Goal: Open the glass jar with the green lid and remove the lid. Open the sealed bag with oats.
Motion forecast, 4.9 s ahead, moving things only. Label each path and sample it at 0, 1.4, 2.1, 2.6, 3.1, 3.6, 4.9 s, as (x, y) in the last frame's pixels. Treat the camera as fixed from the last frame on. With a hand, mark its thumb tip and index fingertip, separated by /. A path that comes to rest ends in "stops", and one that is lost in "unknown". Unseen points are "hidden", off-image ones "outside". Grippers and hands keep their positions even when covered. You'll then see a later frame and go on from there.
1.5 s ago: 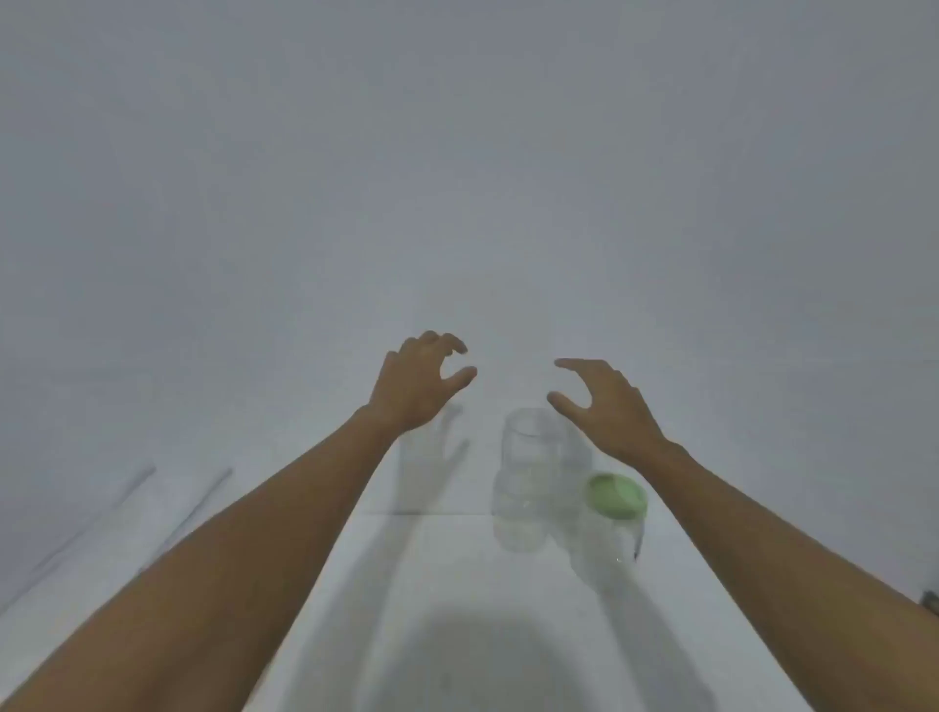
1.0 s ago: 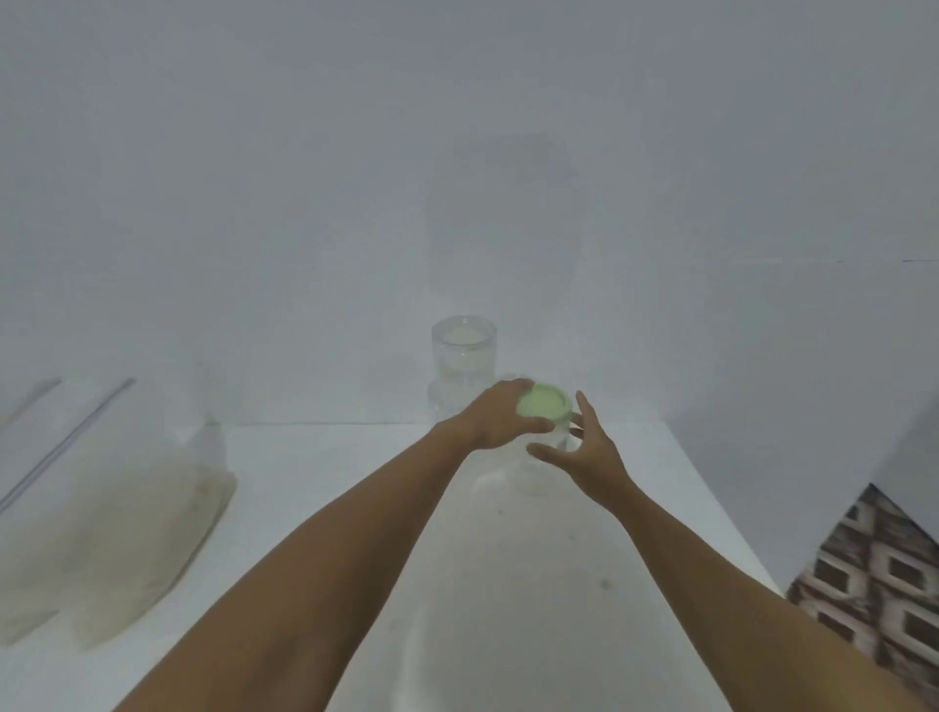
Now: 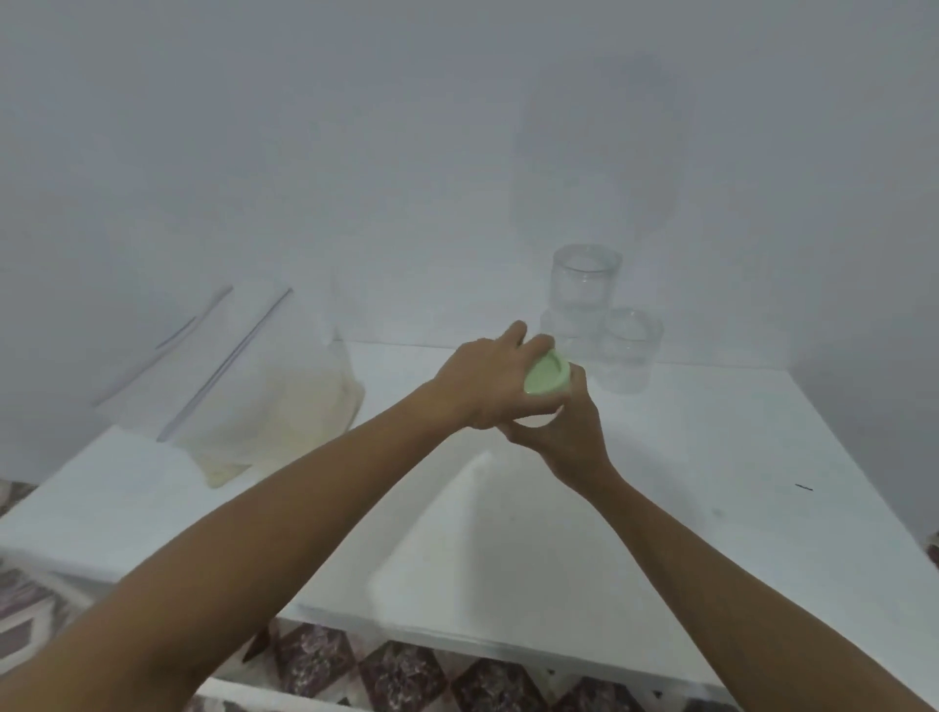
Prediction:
clear glass jar: (538, 407) (440, 397) (505, 426) (477, 429) stops
green jar lid: (541, 373) (407, 336) (454, 459) stops
clear zip bag of oats: (271, 389) (271, 389) (271, 389) (271, 389) (271, 389) (274, 412) (294, 422)
left hand: (568, 389)/(549, 348) (434, 341)/(410, 319) (458, 492)/(448, 433) (438, 485)/(409, 434) (368, 422)/(372, 416) (239, 339)/(246, 366) (221, 395)/(232, 378)
right hand: (496, 426)/(537, 371) (429, 425)/(489, 368) (494, 475)/(529, 431) (515, 511)/(553, 472) (379, 523)/(374, 513) (252, 350)/(260, 376) (302, 321)/(310, 288)

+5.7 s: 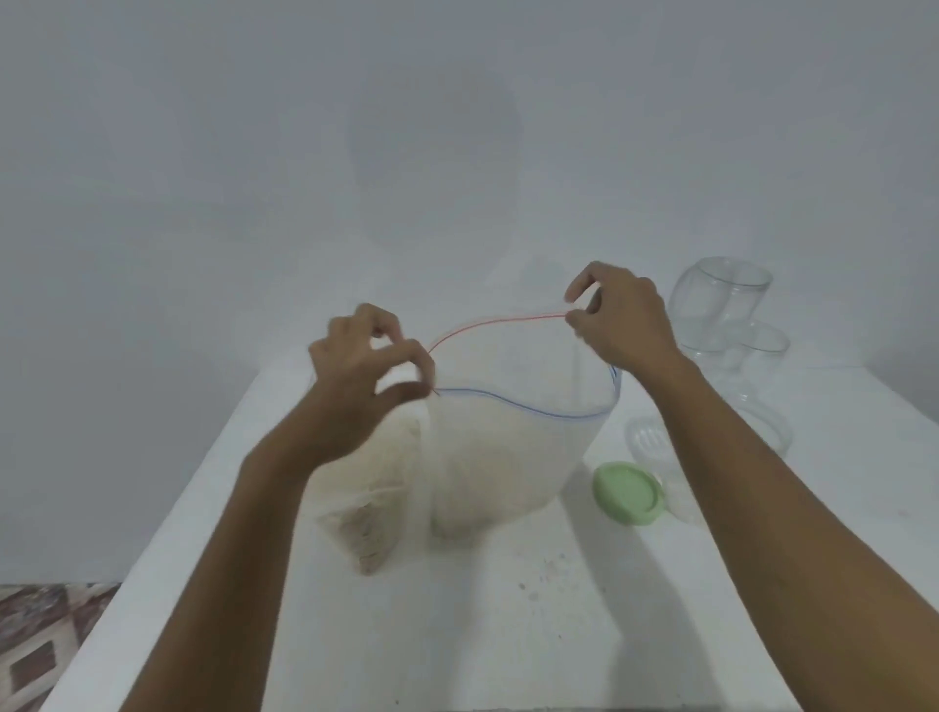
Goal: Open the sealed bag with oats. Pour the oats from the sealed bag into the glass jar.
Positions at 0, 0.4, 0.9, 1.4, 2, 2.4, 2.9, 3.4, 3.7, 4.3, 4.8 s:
clear zip bag of oats: (506, 433) (508, 449) (507, 446) (509, 450) (525, 377) (507, 307) (529, 272) (537, 257) (568, 265) (642, 281) (668, 301)
left hand: (432, 388)/(429, 382) (396, 366)/(403, 380) (411, 384)/(407, 364) (436, 358)/(437, 359) (467, 381)/(392, 346) (547, 405)/(518, 384) (542, 389)/(520, 364) (489, 353)/(486, 347) (509, 351)/(515, 328) (561, 346)/(559, 317) (586, 350)/(573, 326)
right hand: (579, 317)/(572, 305) (626, 375)/(628, 366) (542, 364)/(555, 383) (435, 413)/(449, 376) (498, 252)/(502, 270) (488, 133)/(483, 172) (566, 49)/(542, 96) (669, 59)/(622, 93) (736, 82)/(681, 111) (888, 125)/(823, 140) (917, 172)/(865, 176)

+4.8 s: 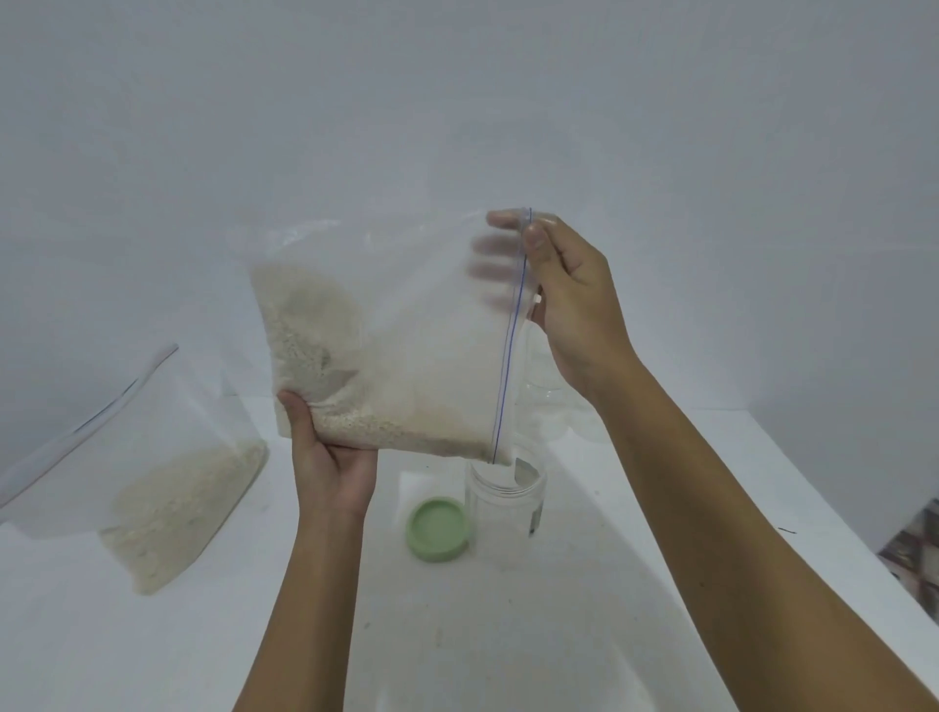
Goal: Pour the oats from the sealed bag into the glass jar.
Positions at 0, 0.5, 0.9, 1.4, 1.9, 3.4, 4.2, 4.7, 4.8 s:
clear zip bag of oats: (389, 341) (414, 344) (423, 346) (434, 354) (438, 353) (449, 355) (454, 355) stops
left hand: (294, 385)/(327, 361) (306, 378)/(334, 358) (308, 373)/(338, 354) (320, 373)/(351, 354) (323, 371)/(351, 355) (333, 369)/(363, 354) (338, 366)/(368, 351) stops
right hand: (531, 227)/(492, 230) (568, 250)/(532, 247) (584, 257)/(547, 254) (600, 277)/(563, 272) (604, 283)/(569, 277) (617, 299)/(581, 293) (623, 306)/(587, 297) (629, 311)/(595, 301) (629, 311)/(595, 301)

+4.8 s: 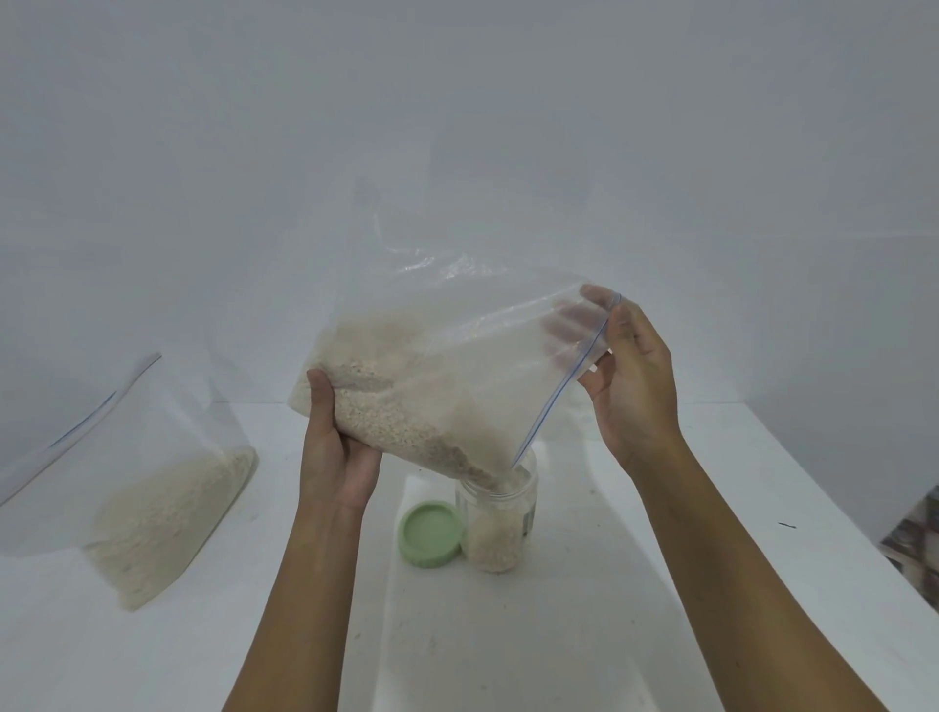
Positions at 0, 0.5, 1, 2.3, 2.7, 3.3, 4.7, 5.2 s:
clear zip bag of oats: (442, 357) (444, 355) (447, 355) (453, 351) (454, 349) (458, 346) (464, 338) (463, 334)
left hand: (322, 366)/(354, 351) (323, 365)/(358, 351) (325, 364)/(359, 352) (333, 357)/(362, 339) (324, 356)/(355, 346) (329, 353)/(355, 346) (333, 343)/(360, 321) (333, 333)/(361, 313)
right hand: (616, 306)/(580, 296) (618, 309)/(582, 300) (625, 312)/(589, 303) (634, 316)/(597, 306) (637, 316)/(600, 306) (641, 322)/(606, 312) (653, 321)/(617, 308) (655, 313)/(619, 300)

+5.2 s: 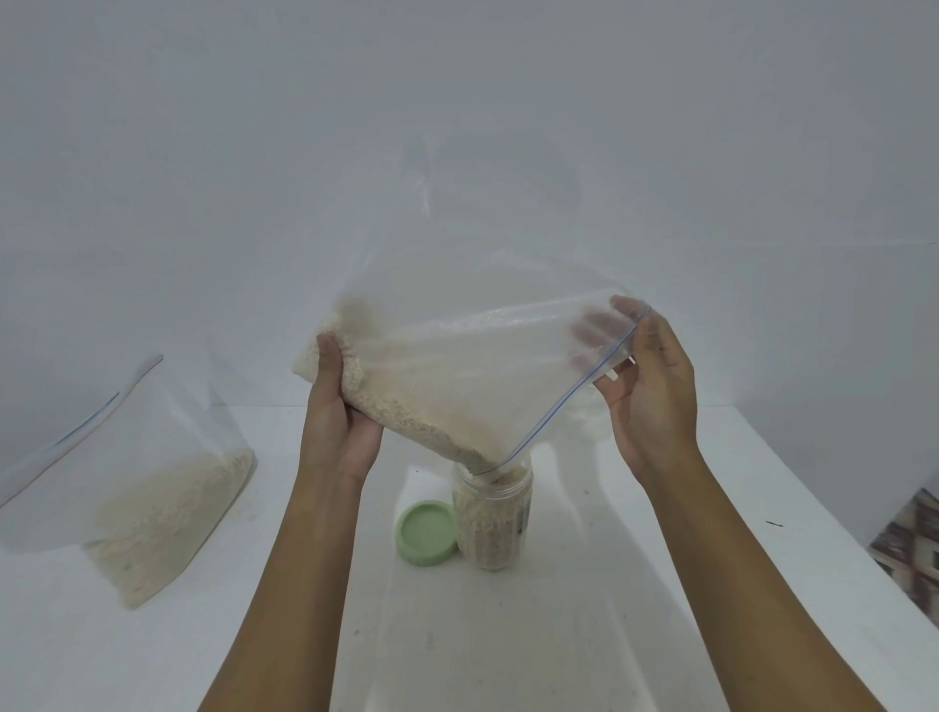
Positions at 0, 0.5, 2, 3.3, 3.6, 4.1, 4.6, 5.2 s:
clear zip bag of oats: (461, 335) (457, 327) (449, 311) (440, 311) (435, 310) (442, 317) (427, 299) (361, 321)
left hand: (336, 333)/(363, 315) (327, 326)/(356, 307) (314, 308)/(347, 289) (303, 310)/(336, 292) (296, 311)/(330, 290) (303, 317)/(335, 297) (289, 311)/(321, 291) (273, 365)/(293, 371)
right hand: (643, 315)/(609, 303) (641, 306)/(606, 294) (641, 292)/(605, 279) (637, 287)/(597, 276) (636, 283)/(595, 271) (632, 291)/(594, 283) (620, 256)/(584, 245) (406, 213)/(376, 178)

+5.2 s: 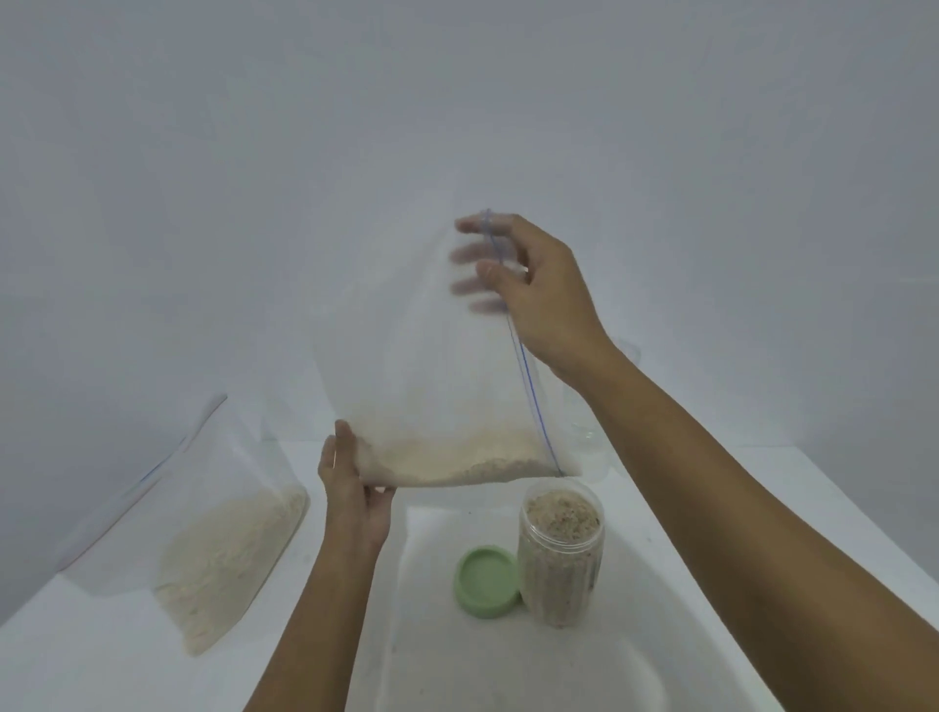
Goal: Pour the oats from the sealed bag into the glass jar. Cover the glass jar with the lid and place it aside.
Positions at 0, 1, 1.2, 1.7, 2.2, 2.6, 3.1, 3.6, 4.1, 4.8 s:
clear glass jar: (560, 555) (560, 555) (560, 555) (560, 555) (560, 555) (562, 547) (590, 569) (575, 573) (580, 583) (572, 583)
green jar lid: (489, 581) (489, 581) (489, 581) (489, 581) (489, 581) (490, 581) (488, 579) (481, 574) (586, 533) (581, 532)
clear zip bag of oats: (433, 367) (360, 400) (359, 424) (355, 473) stops
left hand: (348, 411)/(358, 414) (319, 301)/(318, 307) (289, 354)/(280, 340) (259, 442)/(234, 441) (400, 491)/(399, 490) (515, 614)/(501, 570) (514, 608)/(492, 569) (511, 591)/(485, 558) (622, 577)/(600, 496) (619, 577)/(604, 484)
right hand: (492, 268)/(464, 236) (424, 419)/(437, 435) (428, 402)/(433, 415) (432, 419)/(423, 417) (530, 461)/(538, 438) (526, 586)/(573, 516) (556, 592)/(604, 529) (550, 617)/(589, 542) (554, 612)/(589, 538) (545, 601)/(581, 535)

